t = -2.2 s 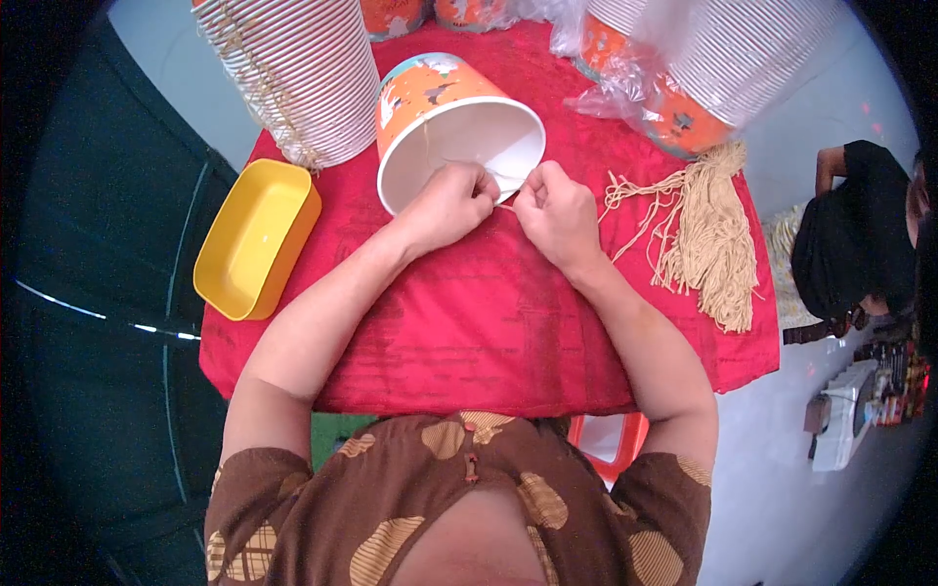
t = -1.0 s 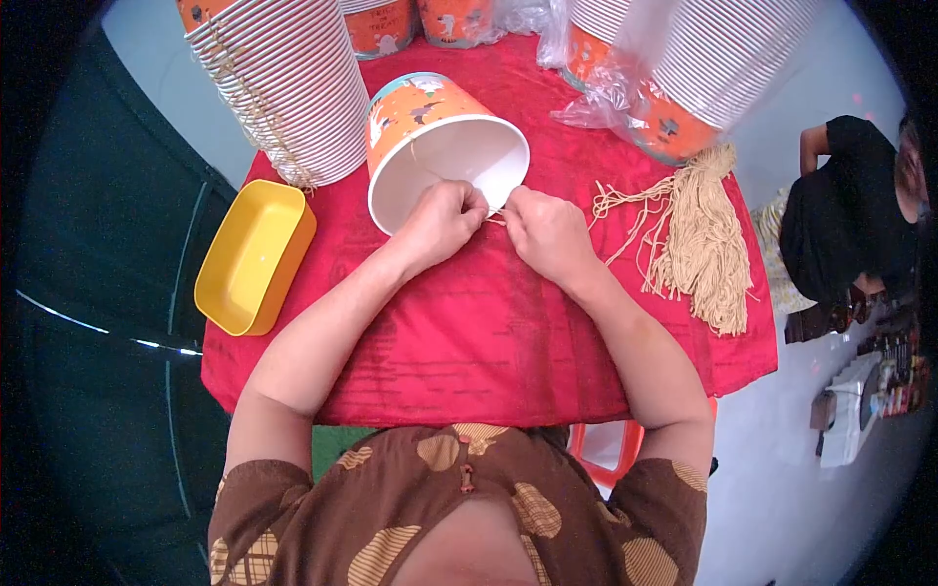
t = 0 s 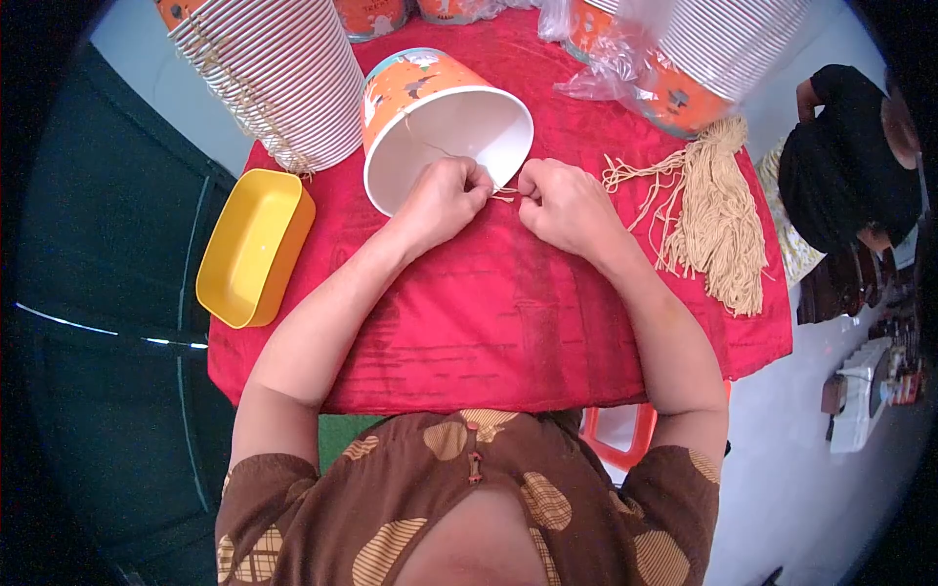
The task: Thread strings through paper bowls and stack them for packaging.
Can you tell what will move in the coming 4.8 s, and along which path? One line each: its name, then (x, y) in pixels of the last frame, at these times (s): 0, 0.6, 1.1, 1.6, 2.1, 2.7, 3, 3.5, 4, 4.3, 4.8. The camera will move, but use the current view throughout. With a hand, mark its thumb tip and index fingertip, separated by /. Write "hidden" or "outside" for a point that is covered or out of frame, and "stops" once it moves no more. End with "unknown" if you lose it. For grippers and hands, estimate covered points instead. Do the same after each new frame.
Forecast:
beige handle string: (503, 195) (497, 197) (499, 194) (494, 190) (485, 182) (482, 182) (481, 181) (474, 165) (484, 180) (477, 176) (479, 185)
left hand: (487, 187)/(480, 192) (479, 196)/(481, 195) (483, 197)/(481, 193) (482, 194)/(478, 193) (480, 181)/(480, 189) (480, 173)/(481, 182) (478, 174)/(480, 186) (478, 172)/(483, 177) (475, 174)/(488, 168) (465, 173)/(480, 164) (467, 193)/(474, 177)
right hand: (530, 199)/(530, 191) (513, 199)/(517, 200) (515, 186)/(527, 187) (509, 191)/(508, 185) (507, 195)/(496, 182) (487, 193)/(495, 186) (486, 191)/(493, 187) (494, 192)/(494, 190) (499, 197)/(499, 196) stops

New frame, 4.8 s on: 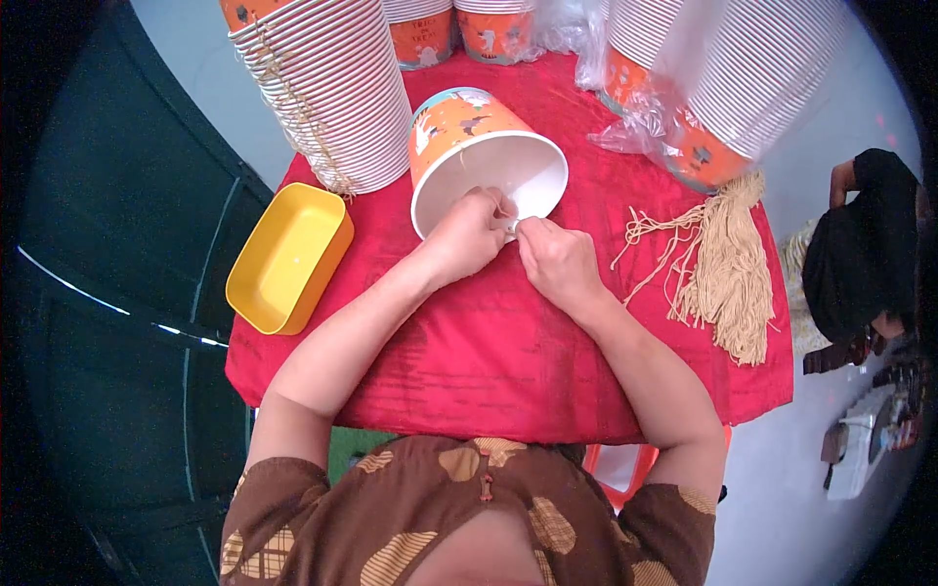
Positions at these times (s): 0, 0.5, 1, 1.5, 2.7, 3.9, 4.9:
orange printed paper bowl: (484, 158) (476, 159) (475, 160) (474, 161) (468, 164) (481, 166) (423, 161)
beige handle string: (510, 224) (510, 224) (507, 221) (508, 223) (518, 232) (537, 257) (485, 277)
left hand: (498, 230)/(506, 215) (499, 228)/(493, 226) (496, 240)/(497, 234) (502, 240)/(496, 237) (493, 229)/(489, 228) (502, 281)/(495, 277) (299, 174)/(363, 140)
right hand: (523, 236)/(530, 238) (522, 233)/(528, 234) (521, 234)/(525, 235) (521, 235)/(526, 236) (537, 231)/(546, 231) (547, 189)/(550, 205) (554, 198)/(562, 193)

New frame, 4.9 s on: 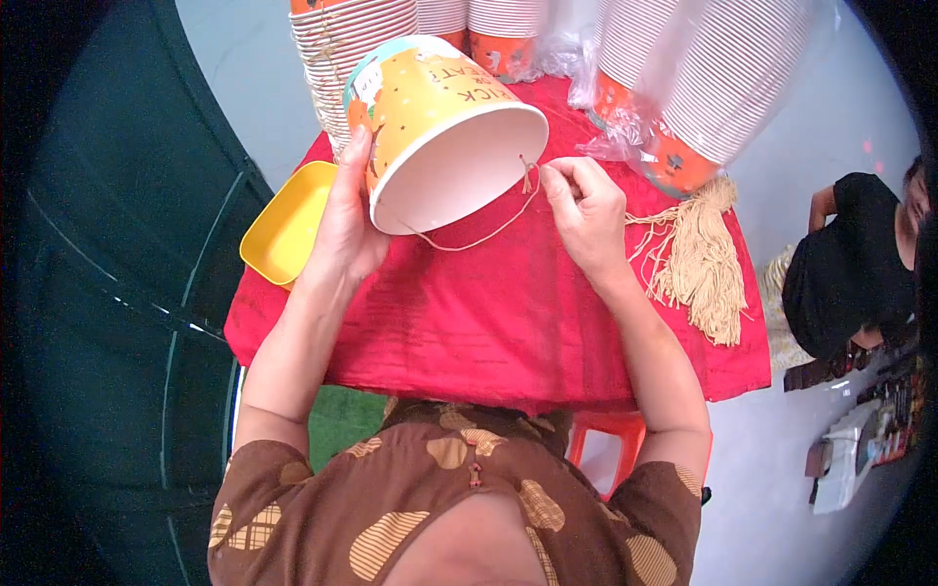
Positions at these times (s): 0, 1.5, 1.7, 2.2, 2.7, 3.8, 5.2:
orange printed paper bowl: (444, 133) (457, 123) (459, 122) (457, 120) (244, 101) hidden outside
beige handle string: (484, 239) (549, 179) (553, 176) (553, 176) (312, 221) outside hidden
left hand: (351, 122)/(396, 116) (377, 120)/(428, 119) (381, 126)/(428, 117) (388, 132)/(434, 119) (206, 151)/(215, 133) unknown
right hand: (544, 174)/(550, 172) (425, 210)/(420, 190) (417, 205)/(420, 198) (430, 208)/(448, 206) (435, 289)/(430, 259) (510, 265)/(512, 265) (511, 267)/(513, 268)

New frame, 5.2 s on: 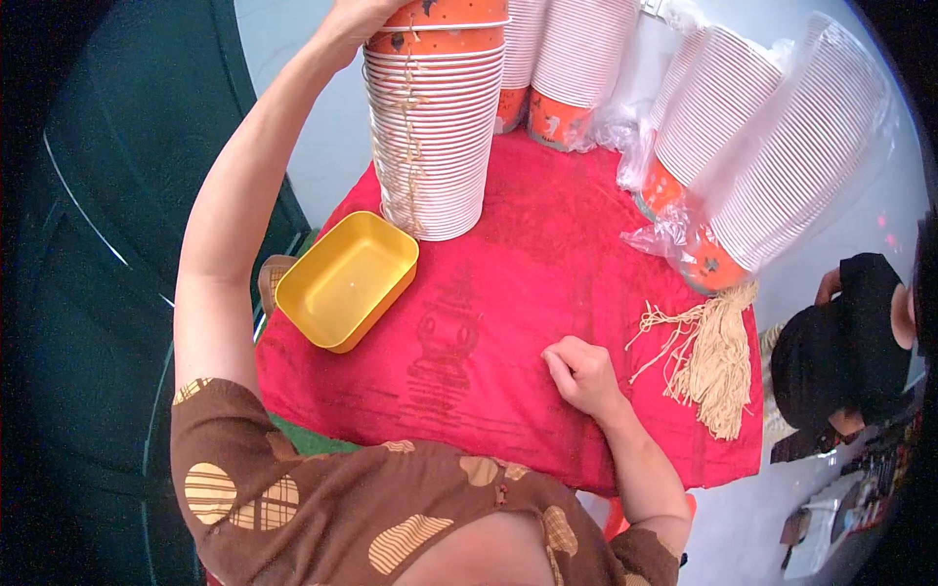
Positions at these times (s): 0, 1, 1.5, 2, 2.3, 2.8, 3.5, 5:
long empty clear plastic bag: (633, 154) (633, 154) (633, 154) (633, 154) (633, 154) (633, 154) (625, 155) (579, 315)
left hand: outside outside (417, 2)/outside outside outside (629, 100)/(608, 70) (622, 196)/(627, 188) (554, 339)/(557, 319)
right hand: (550, 357)/(552, 358) (553, 361)/(555, 360) (547, 364)/(550, 363) (545, 371)/(551, 371) (561, 370)/(570, 369) (566, 369)/(574, 369) (569, 373)/(575, 371) (633, 305)/(625, 310)

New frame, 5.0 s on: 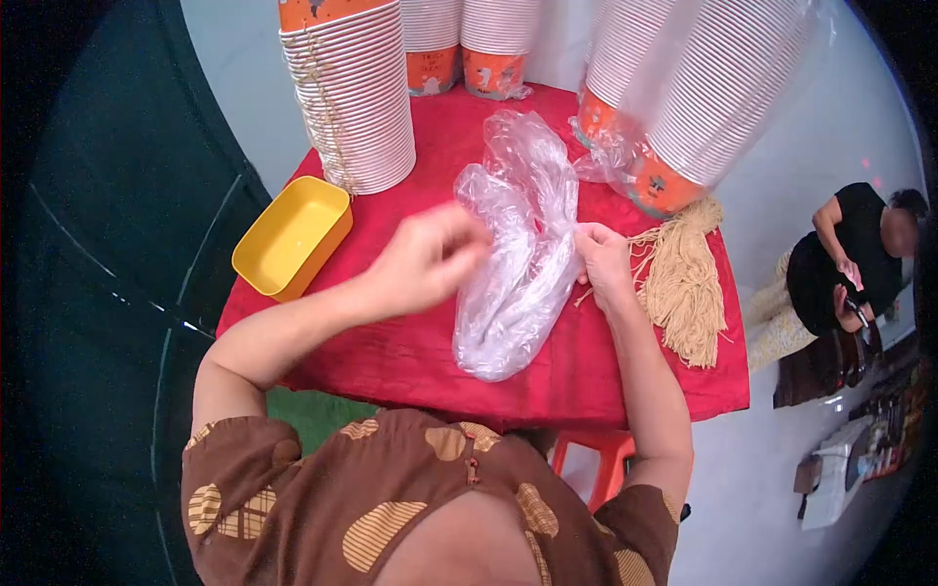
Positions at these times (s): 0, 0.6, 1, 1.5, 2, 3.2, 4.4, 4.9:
long empty clear plastic bag: (520, 249) (578, 297) (586, 294) (561, 229) (430, 213) (533, 114) (508, 180) (508, 180)
left hand: (474, 260)/(476, 242) (409, 252)/(402, 247) (487, 146)/(474, 119) (492, 24)/(496, 35) (347, 60)/(341, 76) (488, 119)/(497, 144) (246, 88)/(258, 123) (288, 105)/(299, 137)
right hand: (572, 230)/(566, 237) (667, 213)/(658, 206) (655, 207)/(641, 202) (609, 239)/(607, 216) (513, 297)/(516, 312) (573, 124)/(567, 138) (557, 147)/(563, 108) outside

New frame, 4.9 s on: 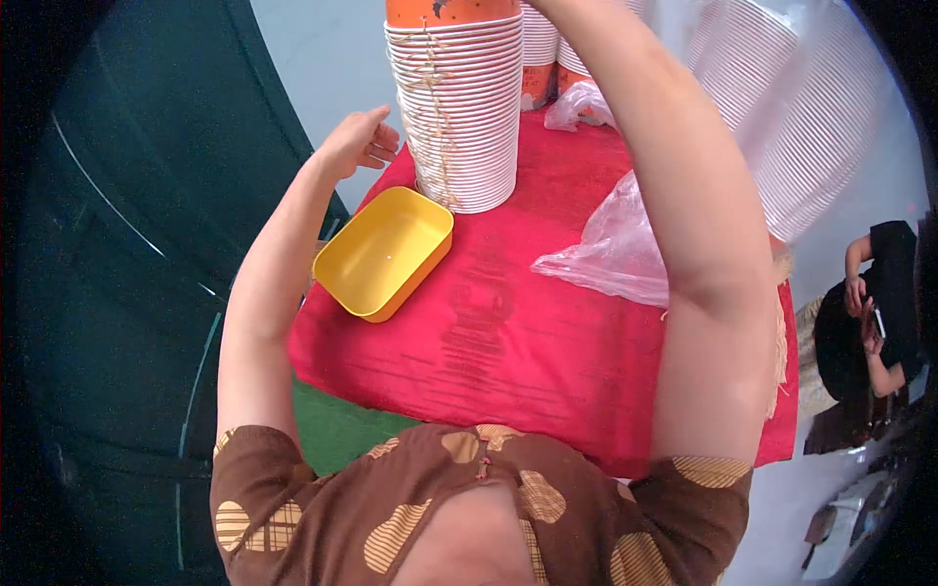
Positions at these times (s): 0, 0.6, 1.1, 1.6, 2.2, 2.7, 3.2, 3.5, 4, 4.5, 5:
orange printed paper bowl: (451, 9) (573, 21) (726, 106) (820, 189) (765, 182) (735, 209) (748, 223) (741, 223) (704, 185) (701, 175) (682, 171)
stack of paper bowls with string handles: (457, 103) (506, 101) (611, 128) (675, 172) (626, 370) (604, 453) (627, 405) (622, 403) (615, 384) (622, 375) (610, 374)
long empty clear plastic bag: (619, 237) (619, 237) (619, 237) (619, 237) (619, 237) (619, 237) (626, 223) (627, 189) (624, 107) (700, 99) (692, 84)
left hand: (383, 105)/(393, 140) (426, 108)/(425, 140) (466, 97)/(476, 107) (436, 33)/(465, 42) (516, 492)/(558, 486) outside (581, 263)/(568, 231) (599, 201)/(592, 192) (623, 90)/(631, 82) (701, 100)/(709, 114) (673, 63)/(678, 80)
right hand: outside outside (768, 105)/(778, 98) (843, 227)/(832, 199) (799, 216)/(782, 191) (789, 241)/(769, 215) (799, 246)/(771, 215) (799, 247)/(771, 215) (768, 197)/(736, 176) (765, 185)/(736, 168) (743, 175)/(712, 154)

